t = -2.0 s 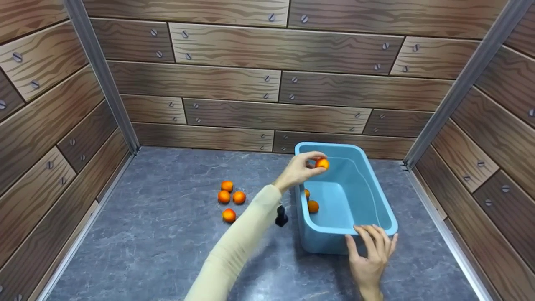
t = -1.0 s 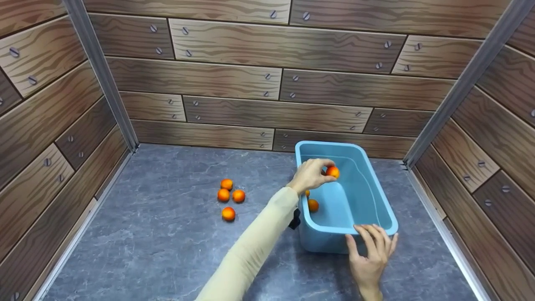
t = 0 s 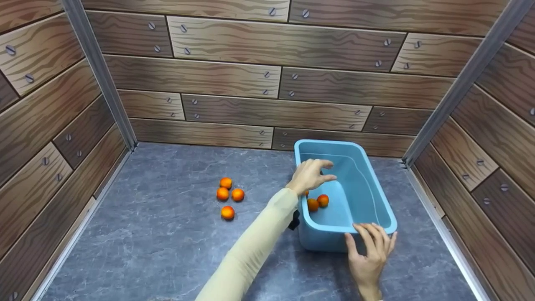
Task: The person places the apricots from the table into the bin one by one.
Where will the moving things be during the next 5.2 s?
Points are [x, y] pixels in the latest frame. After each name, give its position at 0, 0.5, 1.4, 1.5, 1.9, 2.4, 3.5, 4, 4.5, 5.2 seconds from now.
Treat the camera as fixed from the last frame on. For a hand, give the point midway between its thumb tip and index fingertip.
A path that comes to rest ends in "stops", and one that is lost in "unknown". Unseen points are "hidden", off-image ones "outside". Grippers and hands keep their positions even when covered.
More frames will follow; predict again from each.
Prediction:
orange-red apricot: [227, 213] [227, 213] [227, 213] [227, 213] [227, 213] [227, 213] [228, 211] [232, 198] [239, 190] [259, 180]
left hand: [341, 174] [332, 172] [281, 175] [275, 175] [257, 182] [243, 203] [241, 213] [246, 200] [251, 192] [270, 182]

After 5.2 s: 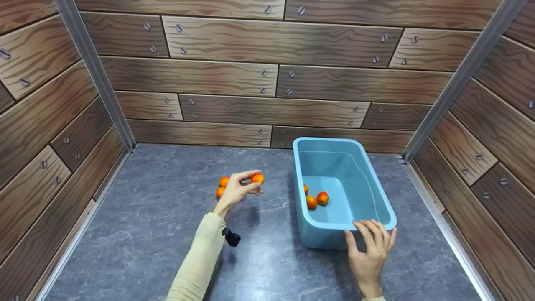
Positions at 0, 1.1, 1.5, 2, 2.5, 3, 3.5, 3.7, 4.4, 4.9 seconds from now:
orange-red apricot: [257, 179] [307, 163] [324, 158] [330, 157] [325, 164] [336, 189] stops
left hand: [270, 181] [318, 166] [333, 160] [340, 160] [337, 166] [337, 162] [325, 162] [314, 165] [275, 169] [249, 175]

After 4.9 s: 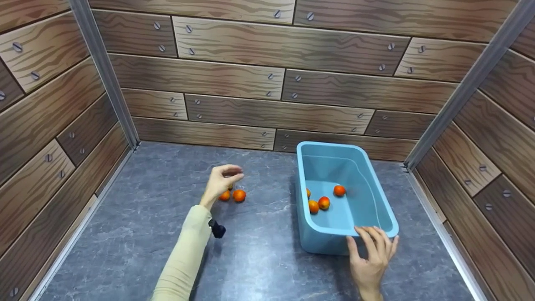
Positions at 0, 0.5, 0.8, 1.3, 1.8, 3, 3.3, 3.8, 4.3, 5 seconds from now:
orange-red apricot: [225, 196] [225, 196] [223, 198] [223, 198] [223, 198] [240, 180] [252, 174] [270, 166] [290, 156] [331, 165]
left hand: [251, 177] [239, 190] [236, 195] [236, 197] [237, 199] [255, 183] [264, 178] [282, 169] [302, 160] [341, 169]

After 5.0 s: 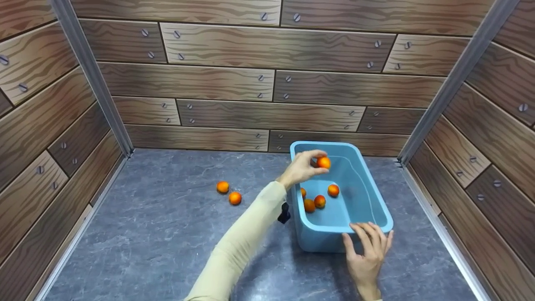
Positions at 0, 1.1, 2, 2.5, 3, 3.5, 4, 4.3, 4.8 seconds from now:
orange-red apricot: [324, 163] [324, 170] [327, 184] stops
left hand: [334, 167] [332, 175] [331, 170] [318, 175] [294, 175] [268, 185] [249, 195] [248, 199] [249, 201]

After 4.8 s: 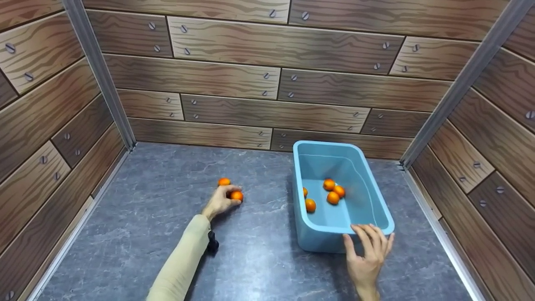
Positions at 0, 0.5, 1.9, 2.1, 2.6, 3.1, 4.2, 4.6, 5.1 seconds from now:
orange-red apricot: [237, 196] [240, 191] [265, 173] [269, 170] [278, 167] [294, 161] [330, 165] [330, 169] [328, 173]
left hand: [250, 198] [254, 194] [278, 176] [282, 173] [290, 170] [306, 164] [340, 167] [339, 173] [338, 178]

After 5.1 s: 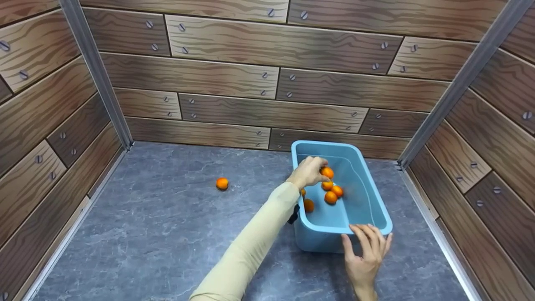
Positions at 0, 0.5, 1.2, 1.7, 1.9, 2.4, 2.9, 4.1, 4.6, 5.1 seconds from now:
orange-red apricot: [327, 173] [312, 195] stops
left hand: [336, 178] [336, 170] [326, 173] [316, 175] [311, 175] [290, 176] [259, 181] [234, 184] [235, 185] [240, 181]

